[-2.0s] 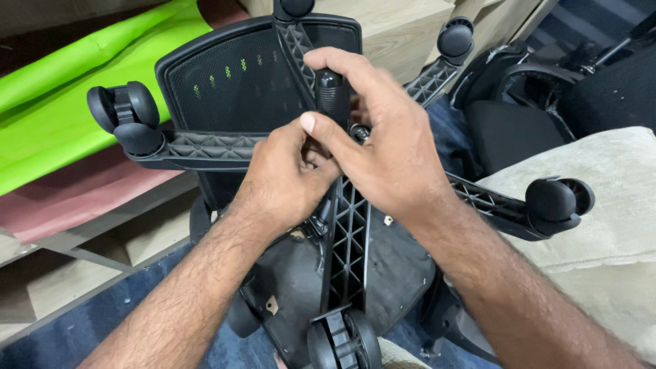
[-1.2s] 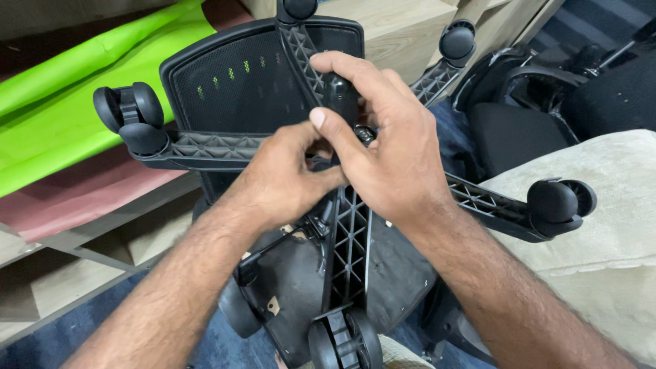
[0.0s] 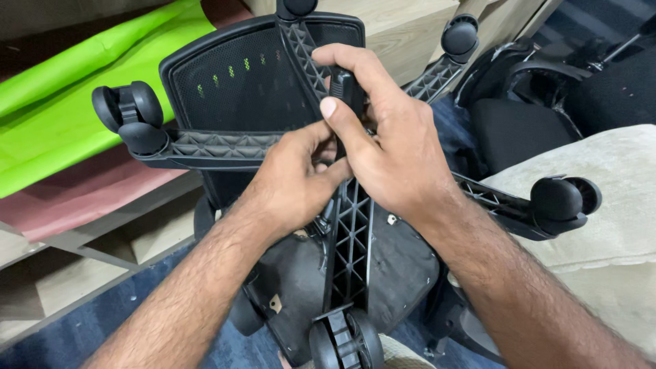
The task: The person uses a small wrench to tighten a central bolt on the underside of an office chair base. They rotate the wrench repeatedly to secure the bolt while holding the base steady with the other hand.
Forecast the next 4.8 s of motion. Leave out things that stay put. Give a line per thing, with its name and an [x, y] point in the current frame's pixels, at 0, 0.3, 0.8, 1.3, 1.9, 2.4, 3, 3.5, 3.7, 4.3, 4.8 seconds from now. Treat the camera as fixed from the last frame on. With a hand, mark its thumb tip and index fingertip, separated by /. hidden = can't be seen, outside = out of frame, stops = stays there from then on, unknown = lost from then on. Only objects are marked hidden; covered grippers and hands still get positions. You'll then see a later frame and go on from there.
black-handled screwdriver: [345, 100] [340, 107] [353, 106] [353, 114] [347, 110] [350, 118] [356, 126] [382, 66] [373, 86] [378, 99] [366, 100]
left hand: [352, 165]/[345, 151] [334, 175]/[338, 163] [348, 160]/[354, 141] [352, 166]/[348, 149] [354, 169]/[345, 147] [343, 175]/[341, 167] [349, 181]/[342, 166] [370, 128]/[358, 118] [367, 143]/[356, 132] [377, 159]/[353, 140] [363, 158]/[342, 148]
right hand: [330, 108]/[325, 54] [322, 127]/[322, 59] [348, 128]/[351, 48] [335, 120]/[330, 54] [336, 129]/[337, 63] [329, 138]/[333, 77] [340, 139]/[342, 72] [365, 88]/[377, 24] [353, 105]/[359, 39] [362, 111]/[369, 60] [340, 117]/[353, 66]

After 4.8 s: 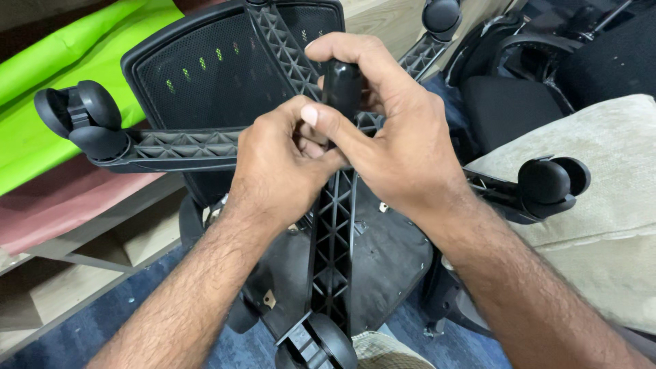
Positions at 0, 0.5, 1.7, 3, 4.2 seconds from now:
black-handled screwdriver: [340, 92] [341, 94] [340, 100] [344, 90] [383, 60]
left hand: [343, 153]/[321, 143] [339, 158]/[321, 142] [336, 157]/[323, 145] [341, 152]/[337, 118] [374, 132]/[367, 110]
right hand: [312, 113]/[320, 57] [317, 115]/[320, 36] [315, 116]/[313, 43] [317, 101]/[317, 44] [364, 93]/[370, 34]

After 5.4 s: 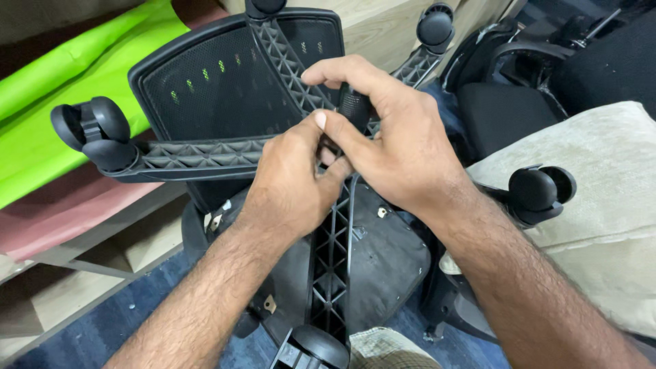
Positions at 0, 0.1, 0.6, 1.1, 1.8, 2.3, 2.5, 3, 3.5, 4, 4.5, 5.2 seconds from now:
black-handled screwdriver: [354, 110] [354, 112] [364, 116] [363, 122] [371, 110] [370, 115] [360, 119] [380, 103] [374, 108] [371, 112] [376, 109] [377, 104]
left hand: [342, 161]/[336, 140] [343, 161]/[339, 142] [347, 161]/[339, 152] [354, 165]/[347, 141] [370, 160]/[358, 143] [351, 165]/[353, 140] [352, 161]/[344, 150] [374, 162]/[350, 142] [381, 161]/[353, 146] [371, 162]/[348, 154] [372, 158]/[361, 136] [327, 182]/[322, 151]
right hand: [326, 120]/[314, 77] [334, 123]/[315, 70] [347, 128]/[351, 68] [358, 137]/[347, 83] [340, 122]/[351, 74] [345, 129]/[362, 44] [329, 126]/[338, 75] [360, 116]/[356, 68] [363, 130]/[363, 58] [371, 137]/[372, 63] [360, 127]/[368, 64] [365, 127]/[380, 42]

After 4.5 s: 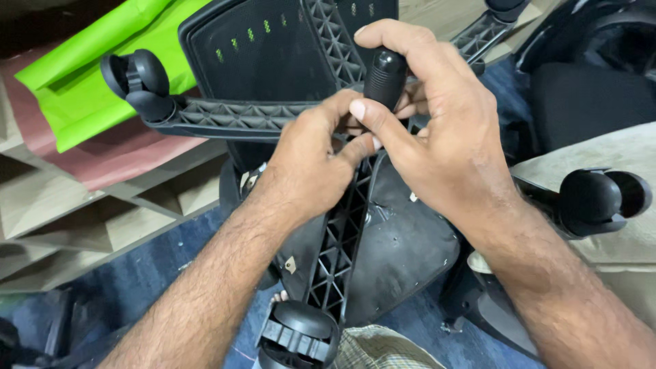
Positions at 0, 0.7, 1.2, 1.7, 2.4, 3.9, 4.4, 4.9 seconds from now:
black-handled screwdriver: [383, 86] [382, 82] [407, 77] [385, 37] [312, 15] [355, 181] [346, 202] [359, 204]
five-legged chair base with casters: [364, 118] [369, 116] [367, 118] [373, 114] [375, 112] [344, 80] [359, 86] [368, 87]
left hand: [378, 141]/[371, 115] [330, 161]/[329, 127] [323, 199]/[322, 143] [330, 217]/[327, 163] [194, 145]/[154, 104] [316, 288]/[302, 238] [351, 281]/[321, 232] [342, 273]/[342, 243]
right hand: [357, 107]/[367, 32] [369, 107]/[390, 4] [381, 95]/[415, 13] [357, 69]/outside [307, 62]/outside [340, 212]/[399, 102] [320, 228]/[347, 134] [351, 202]/[336, 153]

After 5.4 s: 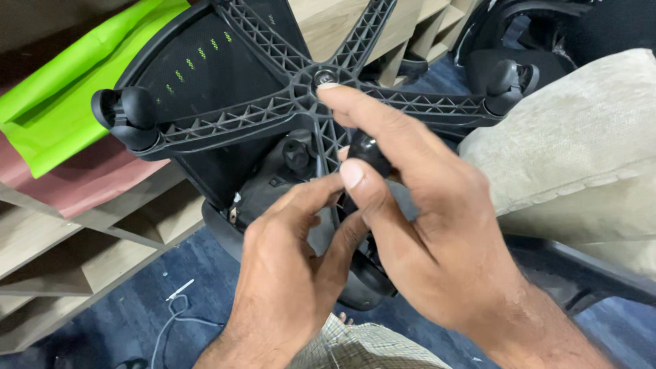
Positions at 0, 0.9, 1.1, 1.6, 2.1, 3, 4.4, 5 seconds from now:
black-handled screwdriver: [366, 167] [348, 171] [348, 164] [359, 175] [366, 140] [363, 148] [353, 152] [360, 163]
left hand: [361, 223]/[348, 174] [327, 218]/[345, 181] [337, 192]/[350, 155] [351, 227]/[347, 187] [359, 195]/[350, 157] [361, 205]/[360, 170] [353, 216]/[335, 213] [352, 224]/[353, 192]
right hand: [353, 168]/[337, 96] [312, 180]/[313, 114] [312, 172]/[319, 116] [335, 177]/[331, 120] [342, 152]/[342, 87] [351, 155]/[329, 91] [354, 165]/[341, 81] [356, 169]/[344, 111]

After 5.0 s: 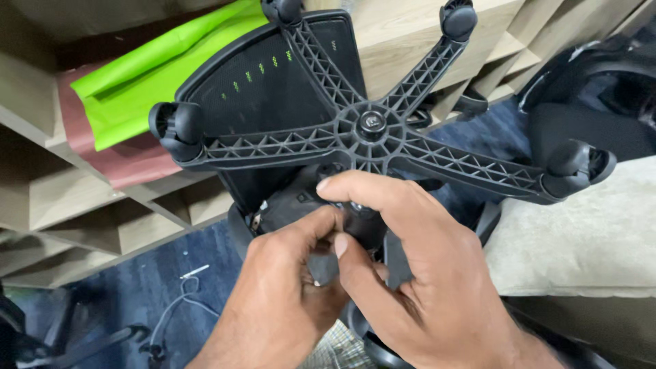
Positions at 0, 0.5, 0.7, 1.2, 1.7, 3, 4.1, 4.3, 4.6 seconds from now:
black-handled screwdriver: [359, 225] [353, 229] [366, 224] [425, 228] [403, 237] [385, 218] [388, 228] [382, 224] [390, 217]
left hand: [343, 279]/[353, 245] [343, 277]/[347, 235] [354, 274]/[358, 240] [381, 298]/[372, 276] [377, 288]/[371, 274] [369, 273]/[385, 214] [366, 272]/[381, 235] [371, 278]/[378, 234] [365, 274]/[374, 224]
right hand: [341, 243]/[338, 183] [327, 249]/[331, 163] [331, 237]/[348, 156] [376, 240]/[435, 152] [372, 246]/[391, 188] [352, 229]/[365, 166] [340, 239]/[363, 173] [343, 240]/[357, 164] [364, 237]/[373, 157]

